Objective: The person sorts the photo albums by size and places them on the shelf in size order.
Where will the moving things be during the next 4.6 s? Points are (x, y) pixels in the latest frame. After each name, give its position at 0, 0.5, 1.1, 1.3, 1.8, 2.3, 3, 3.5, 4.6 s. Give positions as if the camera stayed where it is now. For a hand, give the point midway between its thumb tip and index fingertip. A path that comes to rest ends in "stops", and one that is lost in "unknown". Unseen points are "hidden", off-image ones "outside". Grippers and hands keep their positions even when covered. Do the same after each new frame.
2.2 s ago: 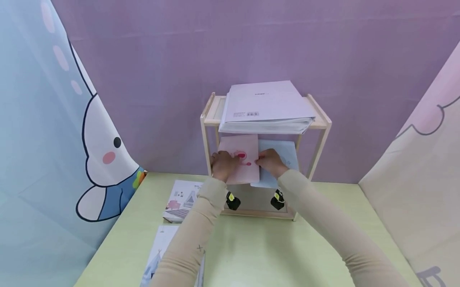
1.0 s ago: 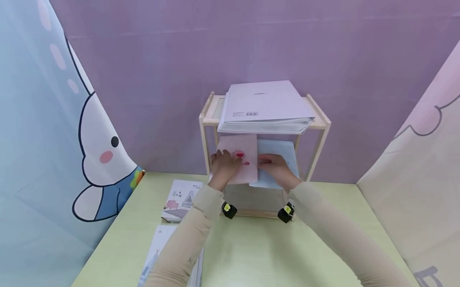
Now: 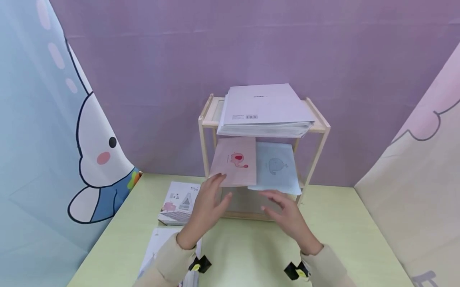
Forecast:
stack of small white albums with blue tent and red forest cover: (160, 249) (160, 249) (160, 249) (160, 249) (160, 249) (160, 249) (160, 249) (160, 249) (174, 258)
left hand: (227, 186) (211, 207) (197, 222) (191, 225) (173, 232) (158, 240) (143, 247) (145, 253) unknown
right hand: (259, 203) (246, 230) (230, 246) (226, 248) (214, 256) (208, 261) (203, 260) stops

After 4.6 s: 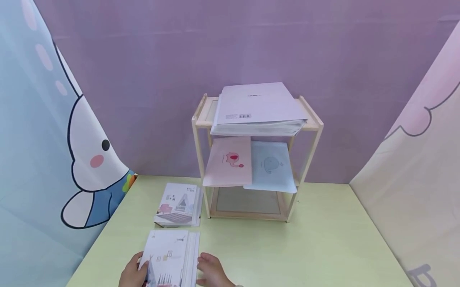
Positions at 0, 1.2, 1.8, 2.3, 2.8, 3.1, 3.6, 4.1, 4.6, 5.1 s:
stack of small white albums with blue tent and red forest cover: (169, 261) (171, 262) (181, 261) (196, 257) (207, 255) (211, 254) (224, 246) (229, 241) (235, 237) (240, 225)
right hand: (197, 261) (197, 264) (206, 265) (220, 261) (229, 256) (234, 255) (244, 250) (250, 243) (256, 241) (260, 230)

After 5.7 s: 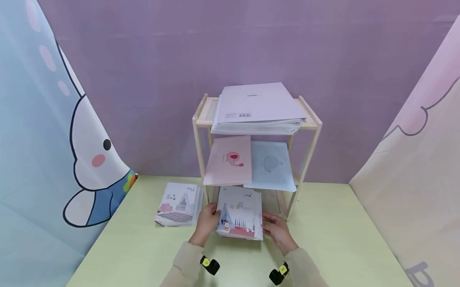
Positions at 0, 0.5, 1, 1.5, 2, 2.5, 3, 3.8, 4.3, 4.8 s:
stack of small white albums with blue tent and red forest cover: (239, 213) (240, 208) (241, 205) (241, 202) (242, 201) (241, 201) stops
left hand: (219, 208) (221, 205) (220, 205) (223, 197) (225, 189) (223, 191) (224, 191) (222, 191) (219, 191) (217, 192)
right hand: (260, 220) (260, 216) (261, 212) (260, 206) (259, 204) (256, 205) (252, 203) (248, 202) (246, 201) (244, 202)

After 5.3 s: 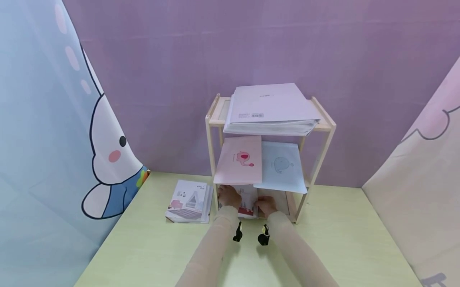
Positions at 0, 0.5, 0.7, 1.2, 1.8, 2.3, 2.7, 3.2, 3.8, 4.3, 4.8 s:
left hand: (228, 190) (233, 191) (235, 192) (236, 206) (208, 215) (181, 204) (170, 200) (167, 201) (172, 203) stops
right hand: (255, 202) (256, 202) (256, 202) (256, 208) (242, 223) (222, 232) (212, 229) (206, 221) (206, 220) unknown

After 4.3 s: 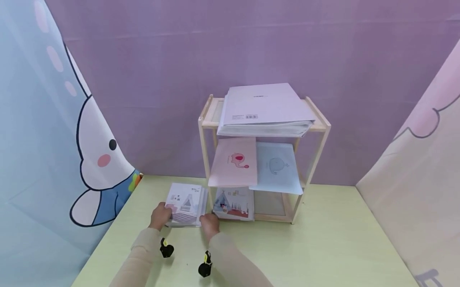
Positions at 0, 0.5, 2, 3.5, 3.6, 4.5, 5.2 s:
stack of small white albums with gray tent cover: (185, 205) (185, 205) (178, 219) (183, 239) (184, 240) (208, 240) (228, 233)
left hand: (165, 208) (165, 208) (155, 222) (160, 246) (162, 247) (186, 245) (206, 239)

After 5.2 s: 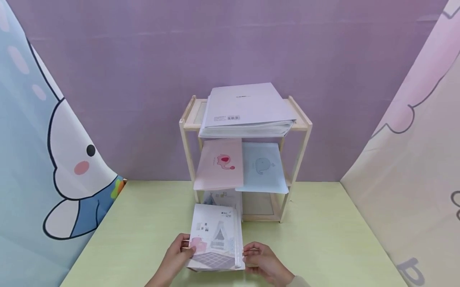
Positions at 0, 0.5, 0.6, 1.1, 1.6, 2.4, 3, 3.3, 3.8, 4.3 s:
stack of small white albums with gray tent cover: (216, 237) (227, 228) (230, 226) (238, 218) (242, 211) (247, 206) (249, 203) (248, 203) (251, 203) (254, 203)
left hand: (194, 244) (206, 234) (208, 232) (215, 221) (221, 212) (227, 202) (230, 198) (231, 197) (231, 197) (236, 197)
right hand: (241, 256) (252, 247) (254, 245) (260, 235) (265, 227) (268, 218) (270, 212) (270, 212) (271, 215) (268, 216)

